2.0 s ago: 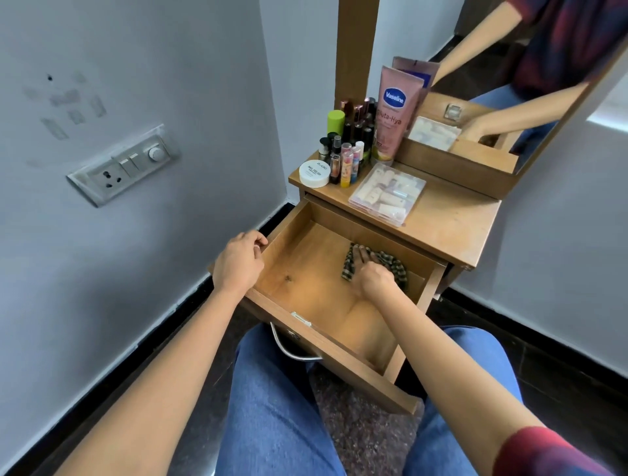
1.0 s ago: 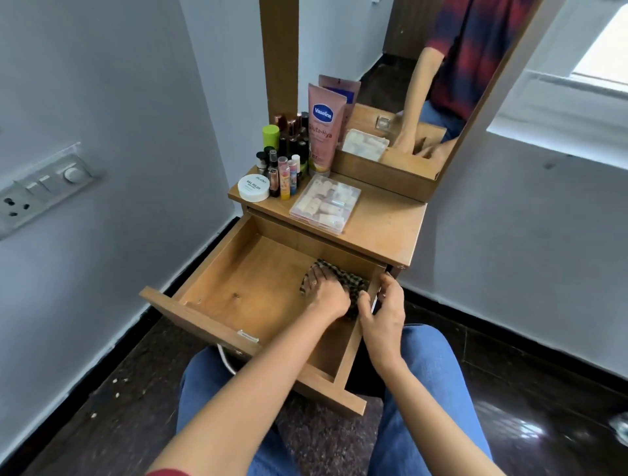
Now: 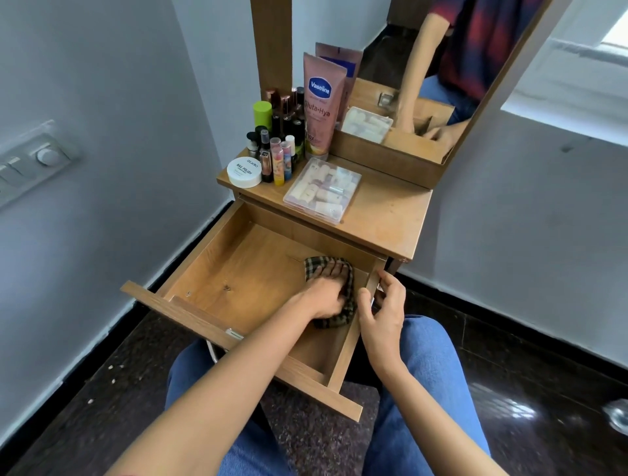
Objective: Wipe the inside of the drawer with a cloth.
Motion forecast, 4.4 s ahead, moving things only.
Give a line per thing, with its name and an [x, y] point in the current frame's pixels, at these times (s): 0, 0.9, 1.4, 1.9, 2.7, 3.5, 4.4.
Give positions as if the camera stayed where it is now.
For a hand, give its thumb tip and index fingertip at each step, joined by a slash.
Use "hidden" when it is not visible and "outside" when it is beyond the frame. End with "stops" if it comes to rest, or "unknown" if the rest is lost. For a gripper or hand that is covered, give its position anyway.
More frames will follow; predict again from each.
checkered cloth: [331, 285] [341, 274] [337, 285] [313, 313] [245, 292] hidden [319, 306]
left hand: [342, 294]/[344, 261] [349, 300]/[362, 272] [329, 312]/[348, 295] [284, 331]/[333, 347] [209, 300]/[249, 330] unknown

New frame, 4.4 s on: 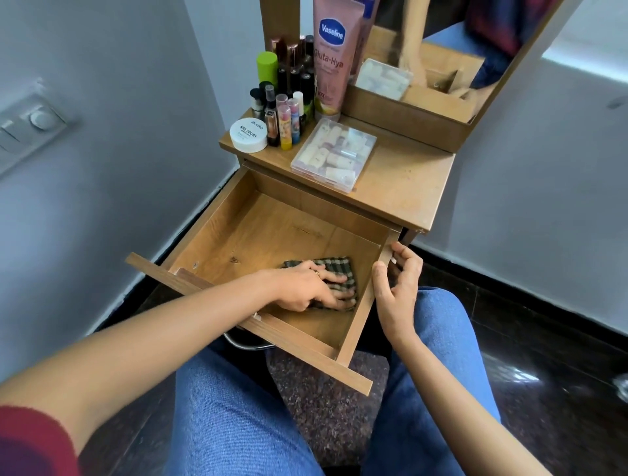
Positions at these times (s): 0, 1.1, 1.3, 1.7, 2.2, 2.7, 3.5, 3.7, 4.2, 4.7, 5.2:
checkered cloth: [329, 278] [257, 276] [244, 274] [213, 264] [234, 279] [312, 324] [182, 240] [189, 255] [240, 291] [287, 313] [329, 325]
left hand: [310, 293]/[350, 306] [234, 272]/[267, 285] [216, 237]/[237, 231] [184, 222]/[198, 210] [168, 224]/[186, 211] [148, 230]/[152, 208] [117, 229]/[122, 217] [118, 230]/[123, 219] [132, 221]/[130, 214] [206, 236]/[201, 227] [252, 244]/[243, 233]
right hand: [379, 262]/[394, 245] [369, 273]/[360, 242] [286, 272]/[269, 247] [238, 285]/[214, 254] [263, 299]/[230, 279] [337, 304]/[312, 321] [209, 270]/[164, 252] [229, 279]/[184, 268] [280, 299]/[228, 298] [335, 325]/[280, 324] [376, 326]/[315, 327]

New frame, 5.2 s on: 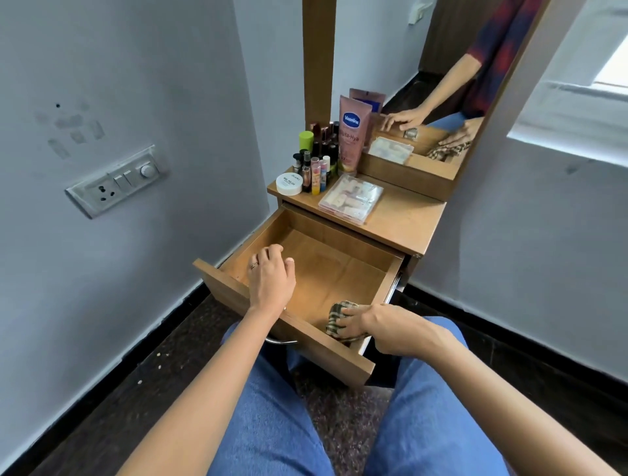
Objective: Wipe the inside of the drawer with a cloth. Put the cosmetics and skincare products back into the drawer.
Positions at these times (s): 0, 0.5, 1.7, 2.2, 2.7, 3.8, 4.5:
checkered cloth: [341, 320] [373, 274] [380, 270] [403, 234] [414, 202] [418, 208] [418, 208]
clear plastic box: [351, 197] [351, 197] [351, 197] [351, 197] [351, 197] [348, 215] [341, 282]
left hand: [286, 258]/[279, 251] [305, 264]/[298, 258] [378, 260]/[380, 255] [403, 205]/[399, 193] [348, 210]/[345, 210] [319, 222]/[319, 224] [315, 288]/[308, 282]
right hand: [380, 326]/[331, 325] [415, 301]/[371, 276] [399, 299]/[388, 256] [411, 225]/[408, 222] [417, 202]/[422, 202] [344, 245]/[345, 220] [342, 305]/[342, 288]

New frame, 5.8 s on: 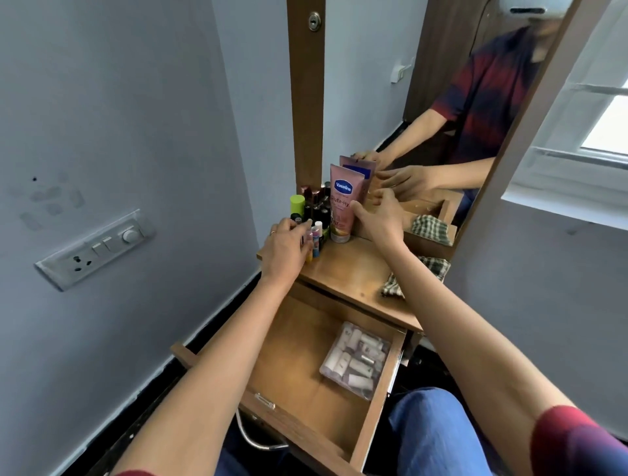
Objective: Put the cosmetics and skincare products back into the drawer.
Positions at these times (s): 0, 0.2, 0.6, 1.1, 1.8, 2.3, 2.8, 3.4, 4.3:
pink Vaseline lotion tube: [343, 201] [343, 200] [345, 202] [364, 209] [312, 365] [308, 397] [303, 404] stops
pink and yellow lip balm: [309, 246] [309, 242] [310, 244] [309, 245] [242, 317] [240, 331] [245, 332] [228, 351] [218, 355]
left hand: [309, 240]/[307, 220] [310, 244]/[310, 228] [311, 243]/[310, 226] [309, 242]/[306, 232] [229, 312]/[223, 303] [229, 324]/[223, 313] [240, 323]/[237, 313] [193, 308]/[198, 302] [205, 306]/[208, 299]
right hand: [353, 201]/[373, 194] [340, 201]/[359, 193] [347, 201]/[357, 194] [370, 208]/[377, 204] [320, 357]/[316, 336] [309, 382]/[298, 372] [258, 347]/[258, 324] [242, 359]/[236, 350] [257, 340]/[253, 331]

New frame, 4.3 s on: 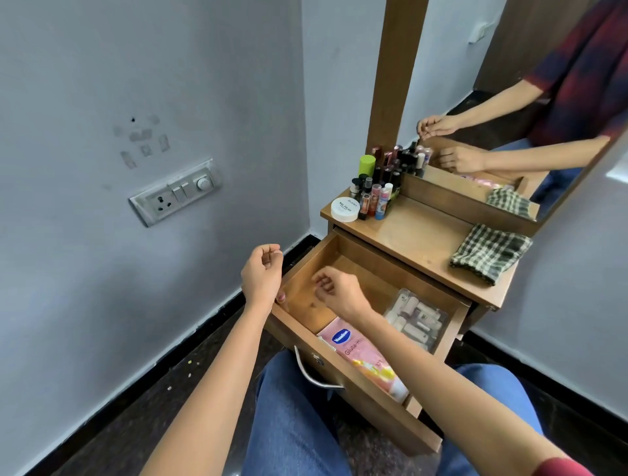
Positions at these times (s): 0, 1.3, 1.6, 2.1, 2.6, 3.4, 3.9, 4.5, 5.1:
pink and blue lip balm: [382, 204] [405, 210] [406, 210] [362, 268] [298, 307] [287, 305] stops
pink and red lip balm: [374, 200] [380, 199] [385, 200] [325, 237] [283, 259] [308, 279] [296, 311] stops
left hand: [275, 253]/[277, 247] [380, 200]/[382, 191] [388, 198]/[388, 193] [325, 234]/[321, 226] [277, 259]/[271, 250] [308, 274]/[308, 264] [276, 256]/[282, 252] [304, 246]/[304, 240] [367, 207]/[368, 190]
right hand: [318, 291]/[314, 283] [404, 210]/[405, 198] [406, 214]/[405, 200] [363, 273]/[364, 260] [304, 316]/[296, 308] [307, 293]/[307, 283] [308, 321]/[300, 318] [346, 270]/[340, 261] [389, 205]/[388, 183]

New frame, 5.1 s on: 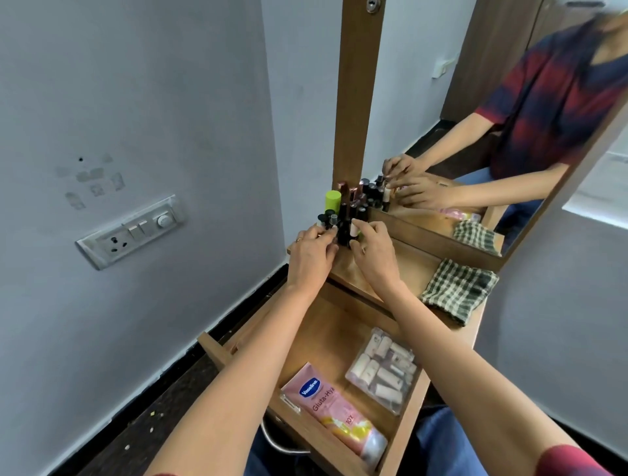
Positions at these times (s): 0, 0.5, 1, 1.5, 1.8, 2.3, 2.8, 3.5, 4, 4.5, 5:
brown and black cosmetic tube: [333, 232] [332, 245] [292, 343] [271, 365] [271, 369] [269, 373] hidden hidden hidden hidden hidden
black nail polish with white cap: [354, 233] [363, 242] [334, 318] [322, 345] [324, 345] [328, 326] [328, 313] [312, 296] [307, 291] [308, 287] hidden
left hand: [333, 245]/[334, 228] [335, 246]/[335, 237] [296, 341]/[298, 331] [272, 373]/[282, 364] [267, 375]/[281, 365] [289, 329]/[295, 315] [316, 326]/[313, 306] [311, 301]/[306, 296] [305, 305]/[303, 296] [308, 305]/[305, 293] [320, 244]/[320, 227]
right hand: [356, 242]/[355, 220] [367, 237]/[367, 232] [338, 315]/[340, 306] [326, 343]/[326, 334] [327, 342]/[329, 333] [330, 324]/[329, 317] [337, 316]/[334, 303] [332, 320]/[330, 308] [321, 312]/[316, 300] [324, 313]/[321, 301] [355, 233]/[354, 211]

